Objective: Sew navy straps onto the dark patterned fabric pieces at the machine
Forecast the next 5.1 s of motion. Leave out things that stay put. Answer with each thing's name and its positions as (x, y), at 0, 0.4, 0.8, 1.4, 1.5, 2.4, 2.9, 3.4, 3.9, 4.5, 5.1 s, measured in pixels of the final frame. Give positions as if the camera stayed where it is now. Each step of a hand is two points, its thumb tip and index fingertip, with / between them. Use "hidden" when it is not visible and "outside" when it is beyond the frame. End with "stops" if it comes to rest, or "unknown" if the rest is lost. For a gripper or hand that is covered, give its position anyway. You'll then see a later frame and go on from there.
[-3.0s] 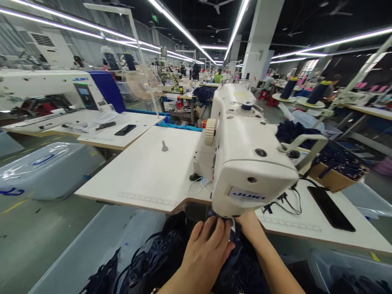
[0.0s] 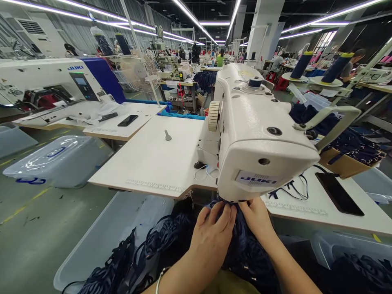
dark navy patterned fabric piece (bra): (240, 237) (243, 234) (247, 224) (248, 227) (240, 227) (233, 216) (231, 215) (231, 214) (230, 213) (231, 212) (218, 214)
left hand: (229, 220)/(235, 207) (226, 223)/(233, 207) (257, 258)/(237, 211) (228, 231)/(234, 214) (211, 222)/(222, 213) (222, 227)/(234, 215) (224, 226)/(233, 217) (221, 224)/(231, 211) (220, 224)/(231, 211) (214, 224)/(228, 213) (203, 209)/(201, 213)
right hand: (239, 196)/(243, 200) (243, 202)/(246, 208) (276, 212)/(275, 213) (274, 216)/(277, 220) (264, 217)/(263, 213) (242, 205)/(241, 198) (242, 205)/(239, 210) (240, 201)/(236, 209) (240, 201)/(238, 211) (239, 201)/(238, 213) (244, 200)/(239, 194)

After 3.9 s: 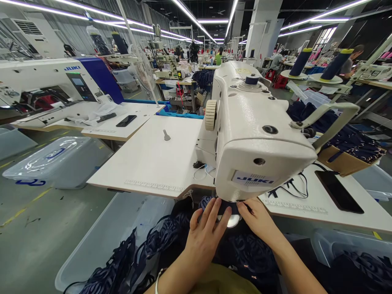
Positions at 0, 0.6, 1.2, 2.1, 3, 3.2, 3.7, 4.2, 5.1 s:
dark navy patterned fabric piece (bra): (229, 212) (230, 212) (217, 214) (298, 246) (231, 253) (233, 258) (238, 261) (237, 258) (238, 262)
left hand: (219, 223)/(230, 210) (213, 224)/(226, 212) (202, 208)/(200, 212) (141, 236)/(141, 242) (226, 229)/(227, 236) (228, 235)/(228, 238) (227, 245)/(233, 232) (229, 235)/(231, 230) (229, 241)/(234, 230)
right hand: (239, 200)/(237, 211) (238, 201)/(237, 212) (243, 199)/(238, 194) (383, 218)/(386, 218) (239, 235)/(233, 229) (241, 237)/(234, 228) (245, 237)/(237, 228) (246, 238)/(237, 228) (246, 240)/(237, 223)

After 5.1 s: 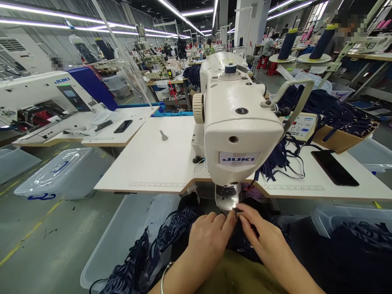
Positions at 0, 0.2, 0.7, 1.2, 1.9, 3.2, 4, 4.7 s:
dark navy patterned fabric piece (bra): (238, 238) (238, 239) (236, 238) (235, 234) (238, 235) (240, 235) (238, 217) (240, 218)
left hand: (229, 222)/(233, 213) (229, 221)/(233, 211) (230, 224)/(234, 225) (231, 227)/(233, 220) (232, 228)/(234, 230) (235, 222)/(235, 222) (231, 211)/(234, 200) (232, 207)/(231, 191)
right hand: (243, 220)/(235, 206) (245, 218)/(236, 214) (239, 228)/(234, 226) (237, 215)/(235, 224) (238, 217)/(235, 219) (239, 214)/(238, 214) (234, 181)/(232, 181) (232, 177)/(226, 173)

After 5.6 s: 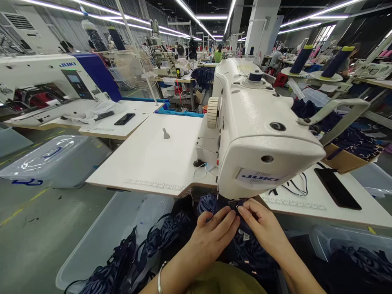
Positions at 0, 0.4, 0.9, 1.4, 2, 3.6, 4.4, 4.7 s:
dark navy patterned fabric piece (bra): (240, 235) (241, 236) (244, 235) (245, 239) (245, 238) (229, 257) (247, 248) (241, 241)
left hand: (225, 230)/(239, 220) (227, 230)/(240, 221) (235, 223)/(236, 209) (235, 223)/(236, 205) (235, 221)/(236, 204) (191, 215)/(192, 208) (225, 233)/(237, 255) (212, 213)/(213, 212)
right hand: (240, 207)/(247, 221) (239, 204)/(244, 209) (240, 190)/(236, 191) (237, 188)/(232, 185) (238, 189)/(233, 183) outside (264, 234)/(264, 243) (268, 238)/(268, 243)

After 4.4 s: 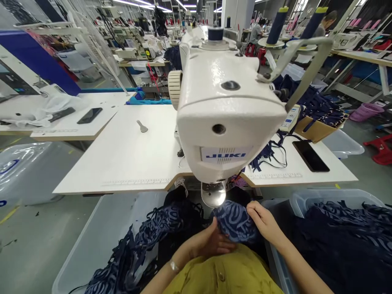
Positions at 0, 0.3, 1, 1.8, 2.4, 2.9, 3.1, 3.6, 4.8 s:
dark navy patterned fabric piece (bra): (235, 224) (229, 219) (227, 222) (229, 220) (230, 220) (230, 218) (231, 215) (242, 204) (230, 217)
left hand: (214, 215)/(228, 231) (198, 200)/(201, 198) (209, 204)/(212, 191) (216, 207)/(215, 191) (216, 206)/(215, 190) (215, 207)/(212, 191) (216, 207)/(211, 191) (218, 207)/(215, 190) (201, 211)/(213, 194)
right hand: (250, 209)/(250, 216) (253, 212)/(253, 216) (223, 193)/(233, 200) (223, 182)/(223, 188) (223, 181)/(221, 186) (226, 181)/(226, 179) (229, 185)/(232, 191) (259, 192)/(255, 191) (223, 178)/(226, 181)

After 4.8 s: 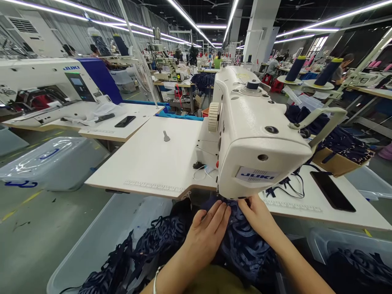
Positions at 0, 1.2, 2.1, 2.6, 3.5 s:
dark navy patterned fabric piece (bra): (245, 237) (246, 227) (240, 236) (243, 239) (244, 239)
navy strap: hidden (255, 192) (253, 208) (254, 197) (239, 203)
left hand: (217, 224)/(230, 209) (220, 223)/(231, 209) (234, 247)/(231, 212) (226, 232)/(237, 224) (230, 228)/(241, 220)
right hand: (239, 196)/(241, 199) (258, 184)/(260, 188) (258, 193)/(247, 199) (243, 201)/(242, 202) (243, 198)/(241, 198)

